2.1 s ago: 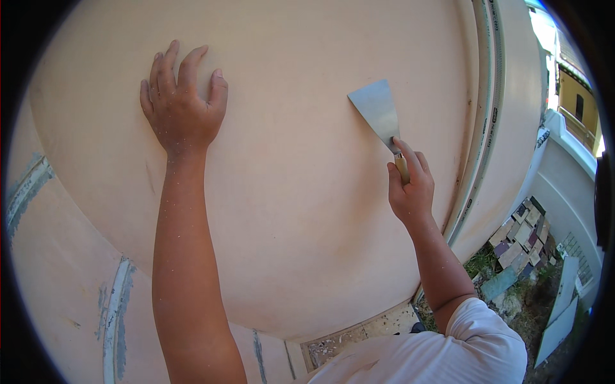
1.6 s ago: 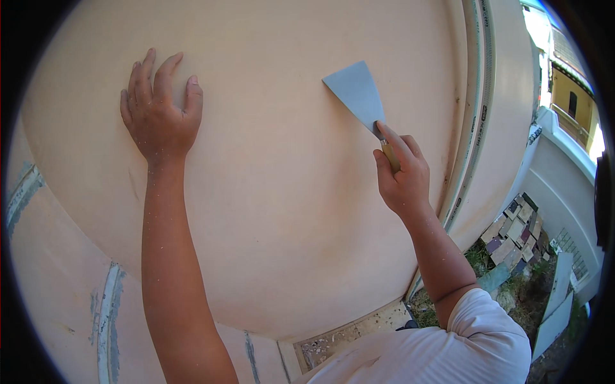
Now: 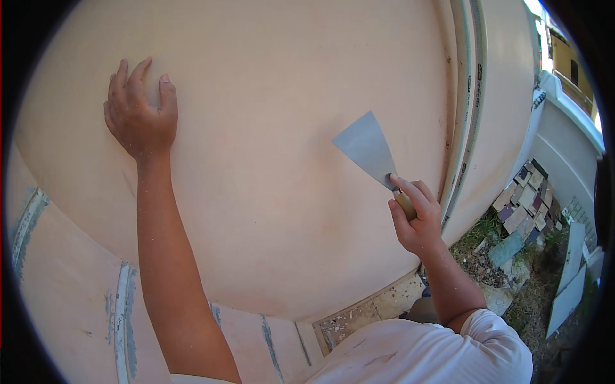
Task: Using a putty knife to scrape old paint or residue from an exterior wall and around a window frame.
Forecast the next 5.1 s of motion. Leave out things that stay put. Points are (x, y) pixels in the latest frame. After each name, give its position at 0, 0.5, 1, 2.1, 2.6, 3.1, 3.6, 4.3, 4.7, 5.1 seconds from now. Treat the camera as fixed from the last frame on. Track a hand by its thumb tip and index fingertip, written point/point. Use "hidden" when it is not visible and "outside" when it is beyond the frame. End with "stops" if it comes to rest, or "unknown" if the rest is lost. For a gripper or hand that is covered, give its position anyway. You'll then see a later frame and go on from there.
metal putty knife with wooden handle: (376, 161) (404, 152) (412, 130) (427, 113) (408, 174) (349, 212) (327, 184) (330, 202) (333, 193) (349, 224)
left hand: (159, 77)/(147, 60) (271, 174)/(239, 159) (306, 149)/(277, 131) (303, 146)/(274, 129) (306, 198)/(292, 182) (208, 197)/(193, 180) (213, 192)/(199, 173) (222, 186)/(207, 169) (222, 187)/(207, 172) (226, 183)/(210, 171)
right hand: (396, 201)/(396, 176) (417, 187)/(419, 165) (426, 160)/(427, 137) (435, 150)/(438, 124) (414, 209)/(423, 184) (363, 244)/(367, 222) (341, 220)/(342, 205) (332, 233)/(330, 232) (341, 223)/(338, 223) (356, 247)/(354, 248)

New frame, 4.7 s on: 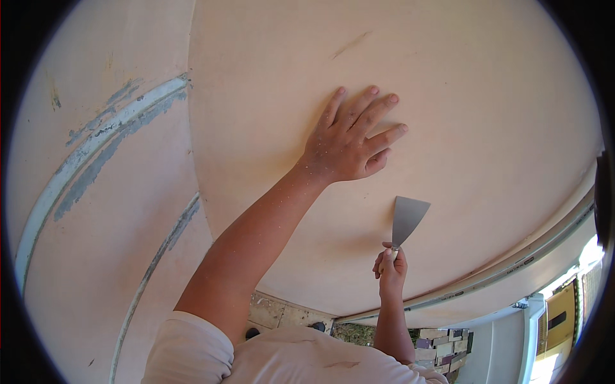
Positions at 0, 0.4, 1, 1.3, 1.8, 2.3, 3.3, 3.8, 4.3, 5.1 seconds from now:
metal putty knife with wooden handle: (404, 226) (380, 253) (382, 241) (393, 246) (379, 220) (393, 225) (393, 232) (427, 262) (411, 262) (346, 229)
left hand: (386, 145)/(403, 128) (391, 146)/(406, 132) (380, 143)/(398, 128) (374, 140)/(393, 124) (378, 144)/(387, 117) (378, 141)/(397, 120) (384, 152)/(405, 134) (382, 152)/(394, 124) (375, 149)/(391, 129) (381, 176)/(397, 165)
right hand: (387, 249)/(382, 247) (369, 272)/(365, 271) (382, 264)/(377, 260) (400, 271)/(403, 263) (396, 251)/(406, 242) (410, 255)/(421, 250) (410, 260)/(423, 255) (440, 287)/(447, 286) (424, 286)/(434, 283) (357, 252)/(360, 252)

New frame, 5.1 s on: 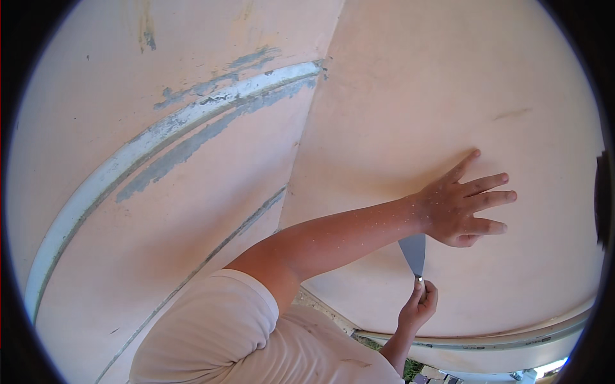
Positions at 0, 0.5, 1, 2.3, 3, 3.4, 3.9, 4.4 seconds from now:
metal putty knife with wooden handle: (416, 257) (415, 214) (423, 195) (473, 302) (506, 306) (518, 309) (531, 308) (523, 294)
left hand: (475, 227)/(496, 226) (376, 149)/(382, 132) (376, 150)/(381, 132) (487, 271)/(496, 262) (492, 257)/(504, 246) stops
right hand: (419, 283)/(421, 283) (410, 249)/(408, 245) (416, 233)/(417, 222) (460, 318)/(467, 315) (487, 324)/(490, 322) (500, 324)/(501, 323) (509, 325)/(508, 322) (507, 319)/(512, 315)

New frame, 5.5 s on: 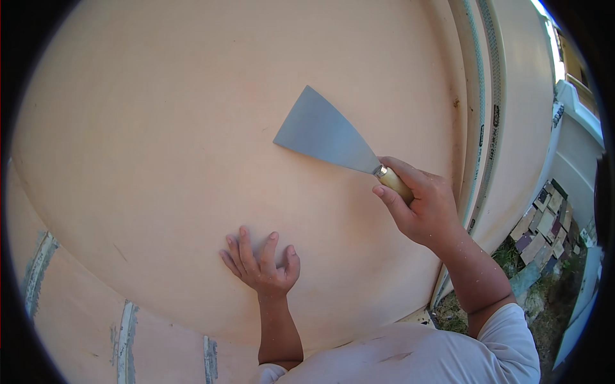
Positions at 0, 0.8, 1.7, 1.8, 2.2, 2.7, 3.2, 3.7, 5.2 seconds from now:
metal putty knife with wooden handle: (338, 143) (333, 136) (335, 135) (333, 137) (324, 132) (337, 140) (310, 83) (247, 69) outside
left hand: (285, 246)/(271, 235) (287, 246)/(276, 235) (287, 246)/(277, 236) (287, 246)/(276, 236) (287, 245)/(277, 234) (287, 247)/(276, 237) (239, 238)/(222, 224) (153, 179)/(136, 160) (147, 152)/(129, 129)
right hand: (381, 188)/(383, 162) (381, 184)/(385, 155) (380, 182)/(386, 152) (380, 185)/(384, 154) (372, 183)/(376, 152) (379, 186)/(384, 155) (366, 128)/(372, 100) (300, 112)/(307, 85) (410, 6)/outside

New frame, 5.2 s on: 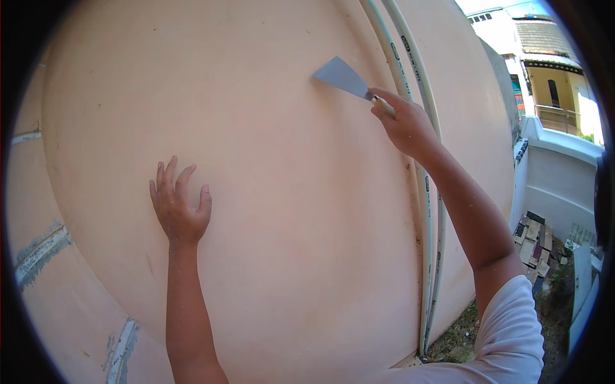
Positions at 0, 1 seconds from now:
metal putty knife with wooden handle: (353, 84) (337, 39)
left hand: (201, 186)/(193, 165) (252, 117)/(249, 96)
right hand: (376, 109)/(373, 93) (356, 51)/(352, 44)

